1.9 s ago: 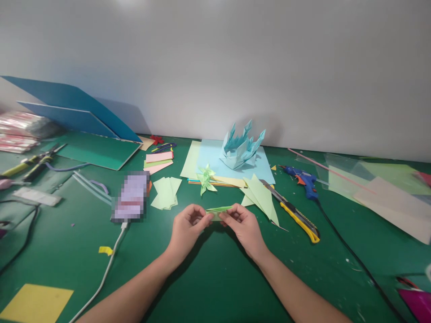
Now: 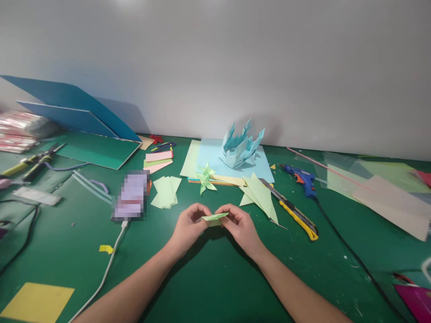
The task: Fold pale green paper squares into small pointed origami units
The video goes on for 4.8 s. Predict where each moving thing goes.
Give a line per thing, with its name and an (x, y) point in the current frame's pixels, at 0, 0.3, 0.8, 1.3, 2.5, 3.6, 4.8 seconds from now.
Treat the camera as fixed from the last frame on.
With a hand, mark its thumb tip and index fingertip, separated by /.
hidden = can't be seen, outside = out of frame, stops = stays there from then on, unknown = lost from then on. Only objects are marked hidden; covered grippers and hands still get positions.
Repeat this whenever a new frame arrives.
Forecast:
left hand: (215, 219)/(209, 218) (215, 219)/(212, 215) (214, 214)/(214, 210) (211, 218)/(211, 216) (219, 219)/(214, 217) (215, 214)/(209, 221) (216, 212)/(212, 215)
right hand: (217, 214)/(216, 217) (221, 214)/(216, 213) (225, 212)/(221, 210) (225, 213)/(220, 212) (218, 214)/(223, 220) (217, 214)/(222, 221) (214, 216)/(224, 223)

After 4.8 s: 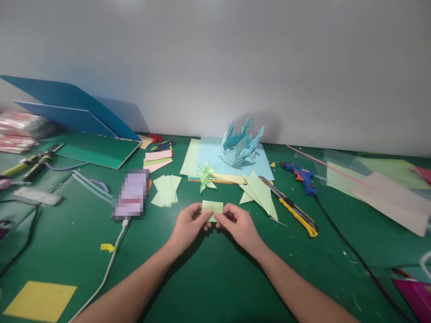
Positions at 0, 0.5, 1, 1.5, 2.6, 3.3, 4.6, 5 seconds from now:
pale green folded paper: (212, 210) (213, 206) (214, 216) (216, 219) (217, 219) (214, 216) stops
left hand: (216, 209)/(212, 213) (210, 203)/(210, 209) (218, 218)/(213, 213) (213, 212)/(211, 209) (213, 215)/(209, 213) (212, 211)/(205, 203) (214, 213)/(207, 210) (215, 216)/(208, 210)
right hand: (214, 214)/(224, 221) (215, 215)/(215, 212) (219, 212)/(218, 215) (219, 213)/(214, 211) (223, 214)/(214, 212) (226, 214)/(213, 209) (218, 211)/(222, 219) (219, 211)/(223, 221)

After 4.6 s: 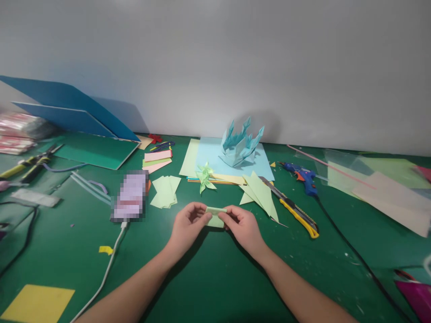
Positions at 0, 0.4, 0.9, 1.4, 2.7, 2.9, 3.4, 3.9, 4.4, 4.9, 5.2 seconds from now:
left hand: (213, 214)/(207, 212) (214, 217)/(208, 211) (211, 210)/(207, 214) (211, 215)/(211, 219) (211, 213)/(205, 220) (208, 207)/(204, 215) (213, 214)/(204, 207) (211, 219)/(207, 223) (206, 216)/(204, 214) (208, 213)/(200, 204) (208, 213)/(200, 204)
right hand: (218, 213)/(222, 221) (219, 213)/(223, 223) (218, 216)/(223, 226) (216, 219)/(216, 221) (220, 216)/(216, 221) (219, 214)/(215, 218) (221, 212)/(221, 205) (227, 207)/(226, 204) (222, 216)/(224, 207) (222, 218)/(217, 214) (220, 220)/(215, 218)

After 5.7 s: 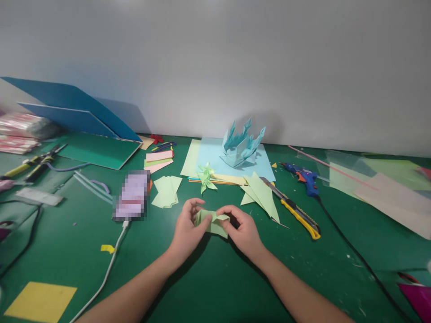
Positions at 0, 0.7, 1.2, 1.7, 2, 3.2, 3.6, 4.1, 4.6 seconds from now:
pale green folded paper: (213, 223) (214, 223) (214, 223) (215, 224) (214, 224) (208, 213) (206, 212) stops
left hand: (210, 216)/(203, 204) (215, 219)/(207, 208) (213, 220)/(207, 207) (213, 222)/(208, 207) (212, 222)/(208, 206) (207, 209)/(202, 207) (209, 209)/(202, 207) (211, 206)/(200, 207) (209, 205)/(200, 206)
right hand: (222, 218)/(218, 218) (220, 215)/(220, 217) (221, 215)/(220, 217) (221, 221)/(223, 207) (222, 221)/(226, 209) (219, 216)/(217, 208) (222, 215)/(219, 219) (218, 219)/(215, 220) (219, 222)/(213, 227)

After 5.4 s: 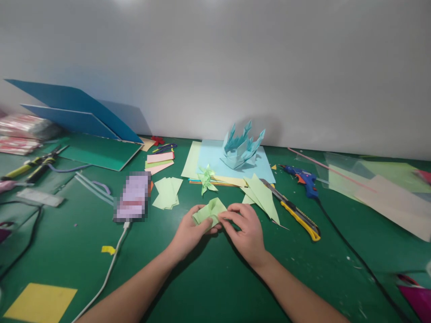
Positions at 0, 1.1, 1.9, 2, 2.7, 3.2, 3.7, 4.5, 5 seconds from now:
pale green folded paper: (210, 213) (208, 215) (208, 215) (209, 215) (210, 216) (208, 215) (208, 217) (211, 225) (213, 226)
right hand: (223, 215)/(219, 218) (221, 221)/(214, 224) (220, 224)/(215, 228) (220, 224)/(215, 228) (215, 228)/(221, 229) (228, 213)/(221, 214) (220, 215)/(223, 224) (222, 217)/(224, 224) (224, 215)/(226, 223)

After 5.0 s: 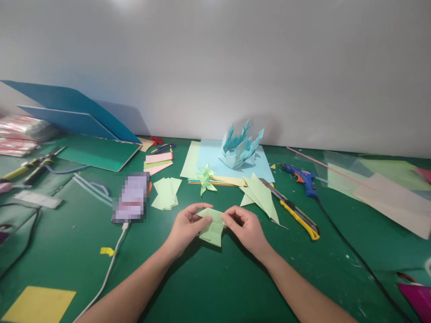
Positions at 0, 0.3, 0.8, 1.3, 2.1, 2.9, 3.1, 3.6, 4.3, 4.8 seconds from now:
pale green folded paper: (212, 226) (214, 227) (217, 224) (221, 218) (217, 219) (219, 233) (219, 232) (218, 229) (217, 235) (217, 230)
left hand: (216, 216)/(212, 209) (214, 212)/(211, 216) (215, 212)/(209, 214) (214, 213)/(213, 208) (213, 211)/(207, 214) (218, 216)/(209, 224) (218, 216)/(210, 223) (214, 213)/(206, 223) (218, 218)/(211, 222) (215, 213)/(206, 220)
right hand: (223, 215)/(225, 223) (223, 215)/(223, 223) (227, 212)/(226, 218) (228, 208)/(228, 215) (226, 209)/(225, 210) (219, 218)/(221, 226) (218, 218)/(219, 225) (219, 216)/(221, 226) (217, 219)/(216, 227) (219, 217)/(219, 224)

